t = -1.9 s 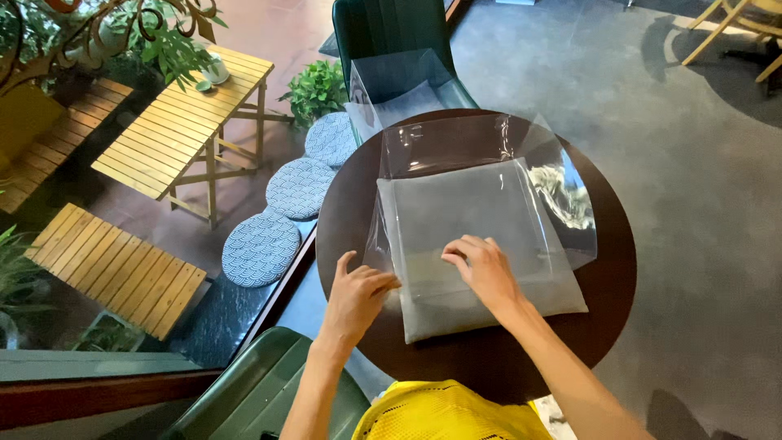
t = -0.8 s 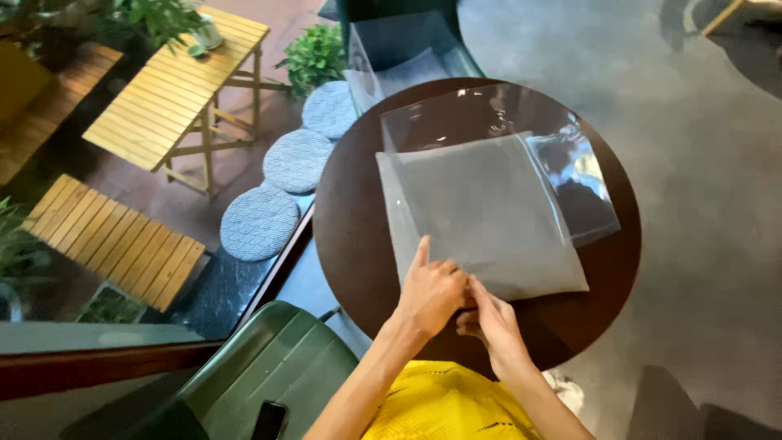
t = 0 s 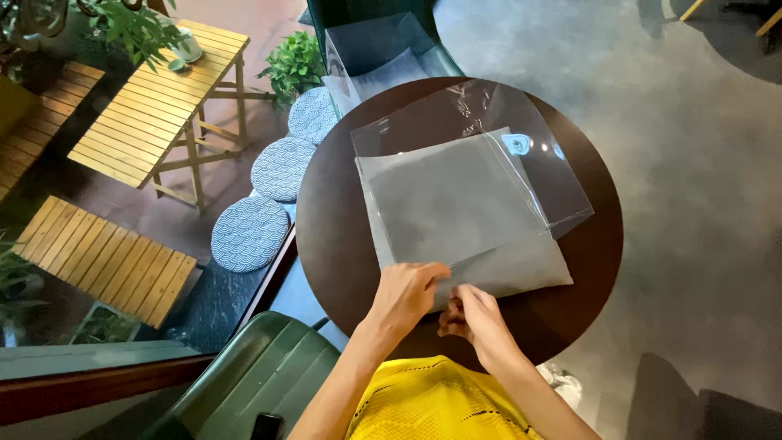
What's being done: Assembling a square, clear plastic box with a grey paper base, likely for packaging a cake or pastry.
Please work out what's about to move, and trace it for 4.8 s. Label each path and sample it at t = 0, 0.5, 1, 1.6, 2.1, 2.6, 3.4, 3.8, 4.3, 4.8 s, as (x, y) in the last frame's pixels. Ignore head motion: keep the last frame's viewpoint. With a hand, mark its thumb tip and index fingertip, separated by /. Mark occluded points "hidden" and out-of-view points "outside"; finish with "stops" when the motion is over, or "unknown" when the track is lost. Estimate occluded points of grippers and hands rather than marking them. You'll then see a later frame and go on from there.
left hand: (427, 280)/(446, 275) (423, 286)/(446, 267) (421, 287)/(443, 272) (435, 277)/(443, 269) (435, 284)/(433, 276) (432, 283)/(432, 283) (432, 293)/(438, 290) (435, 294)/(445, 283) (426, 292)/(447, 286) (434, 277)/(449, 276)
right hand: (457, 289)/(450, 301) (448, 287)/(446, 297) (445, 286)/(445, 297) (446, 287)/(452, 298) (448, 284)/(449, 294) (446, 284)/(448, 298) (447, 290)/(450, 303) (448, 281)/(451, 300) (450, 284)/(445, 290) (460, 278)/(458, 272)

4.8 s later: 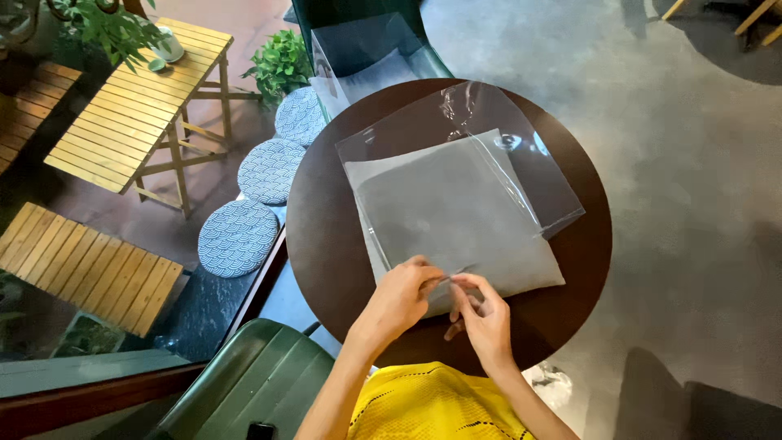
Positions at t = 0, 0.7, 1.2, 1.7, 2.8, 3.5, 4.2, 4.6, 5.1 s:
clear plastic box: (455, 188) (452, 188) (452, 189) (453, 191) (568, 223) (450, 211) (458, 213) (451, 214) (447, 213)
left hand: (429, 288)/(444, 286) (428, 282)/(445, 276) (430, 287)/(437, 293) (438, 286)/(436, 291) (501, 210)/(511, 225) (371, 262)/(378, 255) (376, 262)/(375, 252) (394, 277)/(359, 243) (410, 308)/(404, 278)
right hand: (454, 287)/(453, 280) (439, 278)/(444, 282) (444, 279)/(448, 284) (445, 277)/(446, 280) (543, 273)/(508, 274) (541, 164)/(539, 154) (570, 229)/(558, 222) (562, 246)/(569, 230) (418, 311)/(408, 274)

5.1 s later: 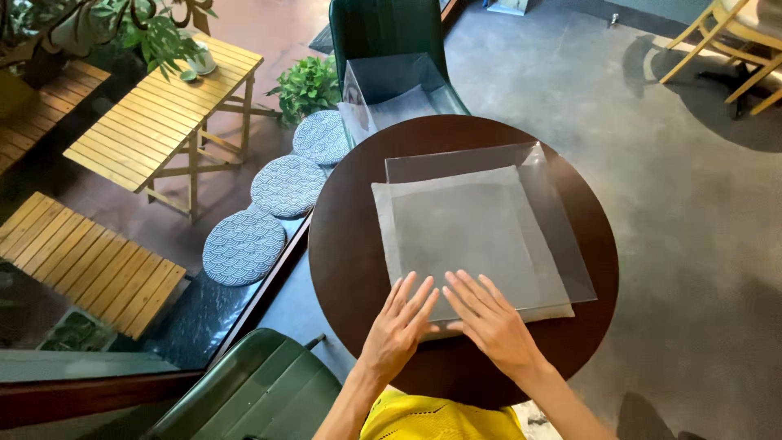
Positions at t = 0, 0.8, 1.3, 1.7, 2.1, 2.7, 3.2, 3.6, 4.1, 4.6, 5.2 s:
clear plastic box: (481, 235) (472, 234) (475, 235) (484, 233) (489, 231) (499, 230) (501, 231) (493, 233) (524, 220) (536, 219) (526, 222)
left hand: (439, 321)/(438, 291) (439, 315)/(436, 300) (436, 317)/(434, 303) (470, 318)/(476, 299) (462, 319)/(482, 300) (465, 319)/(488, 300) (486, 317)/(484, 302) (427, 305)/(403, 300) (412, 185)/(406, 178) (473, 296)/(469, 267) (462, 310)/(471, 295)
right hand: (446, 324)/(442, 288) (472, 313)/(467, 283) (496, 310)/(493, 280) (498, 310)/(497, 280) (547, 304)/(547, 275) (571, 305)/(568, 280) (591, 303)/(585, 281) (589, 228)/(551, 224) (554, 296)/(558, 275) (497, 314)/(493, 287) (489, 309)/(484, 291)

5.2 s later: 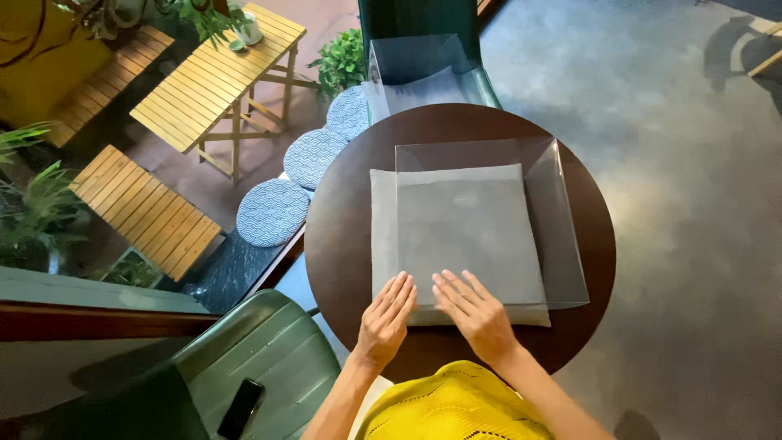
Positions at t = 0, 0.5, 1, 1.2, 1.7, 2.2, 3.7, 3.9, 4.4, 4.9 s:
clear plastic box: (485, 226) (485, 224) (483, 224) (484, 225) (483, 226) (483, 226) (479, 221) (473, 218) (475, 207) (468, 216)
left hand: (408, 302)/(418, 289) (408, 298)/(416, 288) (394, 300)/(410, 285) (395, 296)/(412, 285) (398, 294)/(410, 284) (400, 296)/(409, 285) (369, 161)/(377, 156) (381, 143)/(387, 136) (392, 302)/(387, 274) (398, 306)/(385, 277)
right hand: (437, 305)/(432, 287) (464, 302)/(459, 279) (492, 311)/(496, 277) (503, 296)/(497, 280) (524, 302)/(525, 279) (548, 311)/(547, 285) (503, 287)/(530, 288) (467, 309)/(496, 296) (441, 305)/(440, 273) (424, 294)/(402, 275)

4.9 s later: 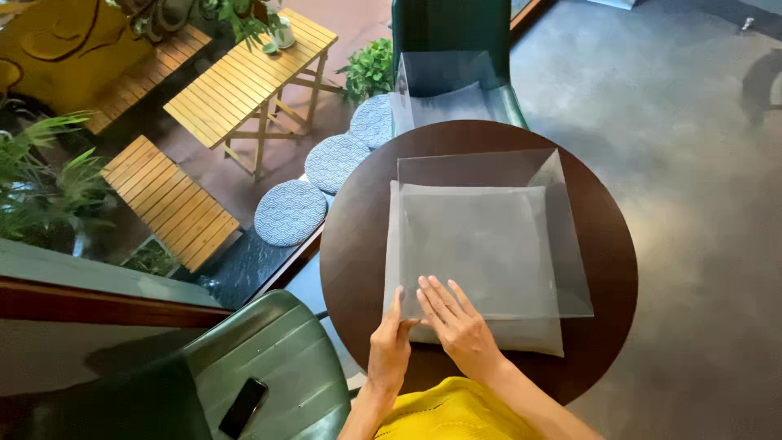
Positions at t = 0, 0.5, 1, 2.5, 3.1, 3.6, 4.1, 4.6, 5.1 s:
left hand: (410, 321)/(399, 291) (405, 318)/(401, 293) (402, 315)/(399, 293) (393, 315)/(394, 291) (392, 313)/(391, 288) (398, 306)/(376, 278) (378, 295)/(386, 278) (396, 276)/(396, 252) (388, 271)/(400, 262)
right hand: (438, 312)/(418, 291) (440, 317)/(416, 296) (441, 306)/(434, 290) (503, 314)/(503, 289) (540, 310)/(540, 286) (592, 318)/(609, 288) (591, 311)/(588, 287) (592, 286)/(589, 257) (561, 288)/(574, 262)

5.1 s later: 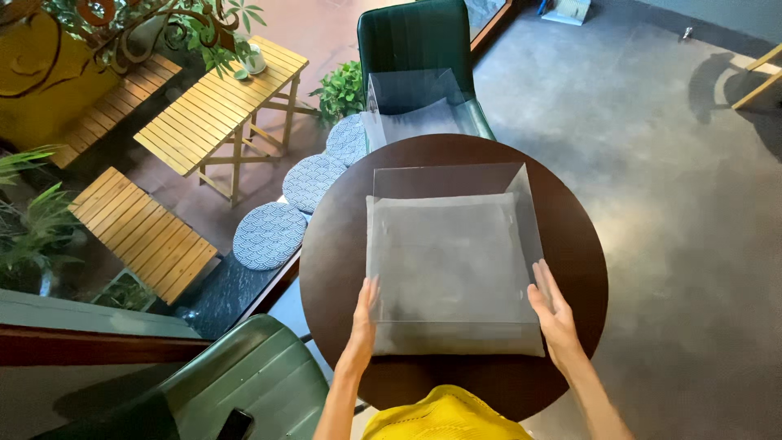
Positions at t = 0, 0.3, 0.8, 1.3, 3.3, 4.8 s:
left hand: (365, 285)/(378, 275) (366, 272)/(375, 257) (362, 213)/(366, 208) (416, 298)/(379, 282) unknown
right hand: (531, 287)/(541, 262) (534, 277)/(546, 248) (482, 329)/(516, 312) (576, 225)/(566, 221) (373, 334)/(364, 315) (462, 327)/(450, 297)

